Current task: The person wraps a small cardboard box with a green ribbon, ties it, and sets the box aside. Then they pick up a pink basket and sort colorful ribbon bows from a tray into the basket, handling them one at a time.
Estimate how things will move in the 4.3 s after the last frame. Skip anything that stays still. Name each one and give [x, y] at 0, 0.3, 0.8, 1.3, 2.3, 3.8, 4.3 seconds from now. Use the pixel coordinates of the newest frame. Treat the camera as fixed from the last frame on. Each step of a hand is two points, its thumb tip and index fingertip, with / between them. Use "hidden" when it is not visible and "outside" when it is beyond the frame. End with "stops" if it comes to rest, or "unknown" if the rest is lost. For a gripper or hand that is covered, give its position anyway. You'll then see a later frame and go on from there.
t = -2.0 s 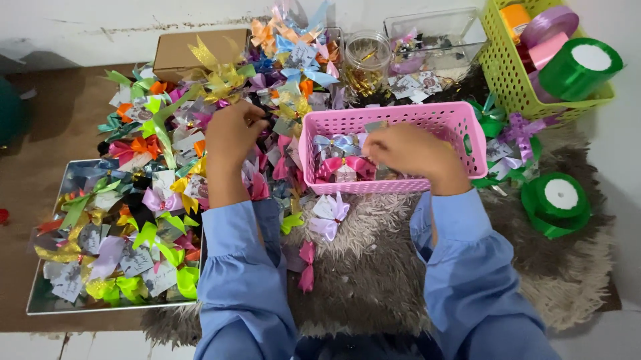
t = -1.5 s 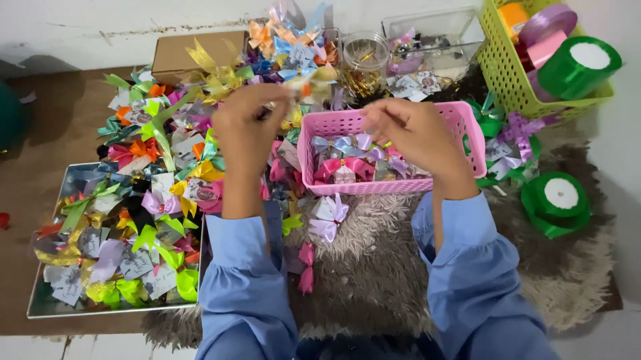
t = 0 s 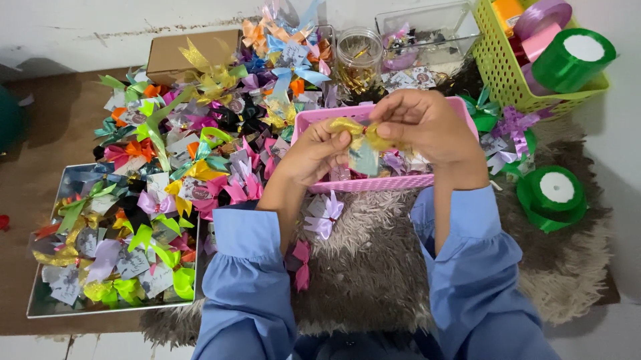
pink plastic basket: [386, 146] [386, 146] [386, 146] [386, 146] [386, 146] [387, 132] [388, 129]
gold ribbon bow: [363, 134] [384, 134] [384, 156] [370, 176] stops
gold ribbon bow: hidden hidden [278, 108] [280, 114] [365, 183] [396, 146] [379, 173]
left hand: [350, 133]/[355, 127] [350, 129]/[341, 92] [255, 108]/[250, 95] [277, 120]/[265, 107] [358, 183]/[354, 172] [286, 163]/[260, 137] [253, 138]/[235, 130]
right hand: [378, 130]/[373, 114] [401, 127]/[396, 120] [382, 147]/[379, 145] [369, 139]/[371, 131] [364, 187]/[369, 163] [395, 159]/[416, 143] [375, 171]/[385, 145]

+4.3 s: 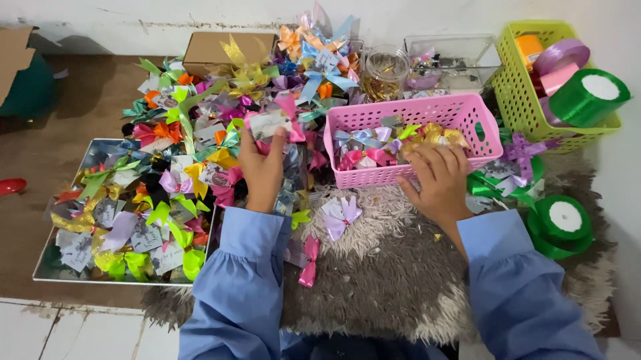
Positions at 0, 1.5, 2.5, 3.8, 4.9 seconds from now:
pink plastic basket: [413, 139] [417, 163] stops
pink bow with picture card: [272, 122] [347, 249] stops
pink bow with grey tag: hidden [318, 156] [353, 122] [365, 175] [365, 175]
light blue bow with tag: hidden [349, 172] [356, 163] [353, 157] [371, 161]
lilac bow with tag: hidden [342, 128] hidden [333, 125] [324, 134]
left hand: [284, 132]/[269, 122] [337, 164]/[316, 143] [351, 174]/[328, 147] [335, 172]/[326, 156] [343, 177]/[325, 157]
right hand: [395, 178]/[408, 154] [345, 166]/[356, 147] [378, 140]/[394, 144] [349, 173]/[357, 159] [377, 160]/[376, 161]

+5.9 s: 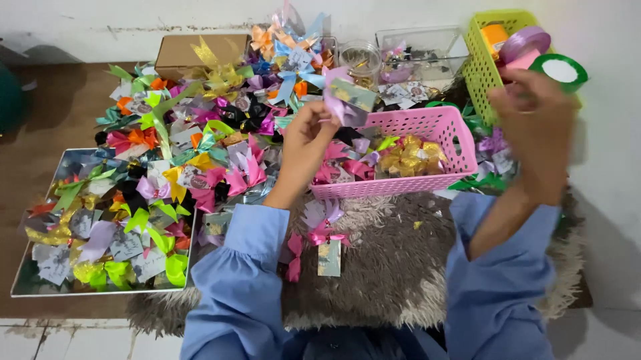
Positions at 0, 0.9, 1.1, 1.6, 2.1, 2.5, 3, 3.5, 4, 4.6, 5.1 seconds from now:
light blue bow with tag: [451, 131] [513, 154] stops
lilac bow with tag: [343, 95] [363, 100] [369, 94] [359, 138] stops
black bow with tag: [340, 130] [321, 118] [316, 106] [308, 108] [359, 115] [365, 99] [362, 118] [362, 116] [366, 130] [406, 135] [397, 140]
left hand: [336, 120]/[339, 116] [336, 129]/[341, 97] [317, 120]/[320, 91] [316, 117]/[318, 94] [354, 135]/[350, 103] [364, 131]/[365, 108] [352, 134]/[364, 115] [358, 128]/[358, 105] [353, 122]/[357, 134] [268, 115]/[263, 106] [283, 148]/[264, 116]
right hand: [492, 93]/[500, 77] [380, 119]/[379, 115] [387, 114]/[391, 102] [388, 144]/[385, 145] [373, 126]/[384, 118] [352, 124]/[366, 127] [382, 117]/[390, 109] [378, 122]/[393, 117] [379, 129]/[382, 123] [406, 129]/[407, 120] [392, 133]/[392, 126]

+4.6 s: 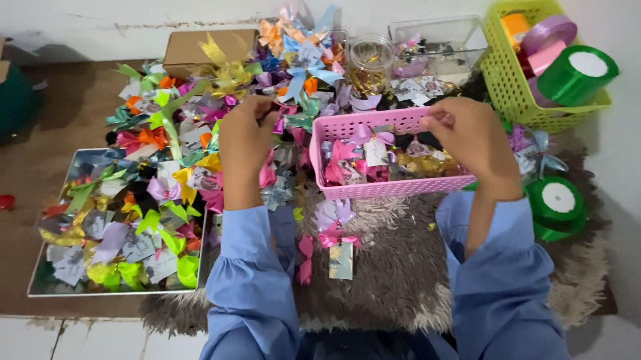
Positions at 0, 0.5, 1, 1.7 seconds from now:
purple and black bow bunch with tags: hidden hidden [300, 81] [317, 69]
left hand: [278, 116]/[272, 106] [293, 148]/[273, 116] [273, 94]/[269, 90] [299, 89]/[303, 78]
right hand: [421, 130]/[422, 120] [406, 134]/[406, 127] [425, 112]/[424, 111] [387, 123]/[395, 86]

